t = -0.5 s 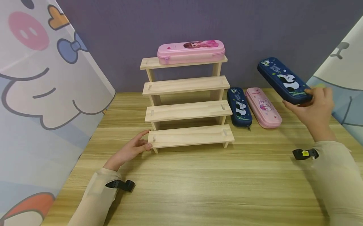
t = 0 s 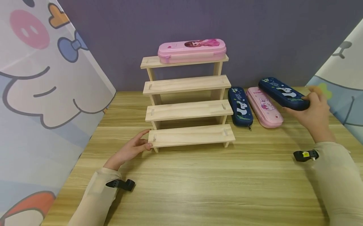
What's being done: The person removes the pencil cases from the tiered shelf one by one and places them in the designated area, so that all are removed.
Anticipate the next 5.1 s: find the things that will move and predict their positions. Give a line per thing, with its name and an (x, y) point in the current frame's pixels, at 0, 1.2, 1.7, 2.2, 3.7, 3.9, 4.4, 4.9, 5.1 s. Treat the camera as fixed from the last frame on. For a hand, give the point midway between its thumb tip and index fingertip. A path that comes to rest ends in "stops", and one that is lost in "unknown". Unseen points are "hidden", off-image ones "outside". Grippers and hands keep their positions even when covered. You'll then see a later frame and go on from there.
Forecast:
dark blue panda pencil case: (284, 94) (283, 104) (283, 105) (283, 106) (283, 100) (283, 100) hidden hidden hidden
right hand: (302, 104) (298, 120) unknown

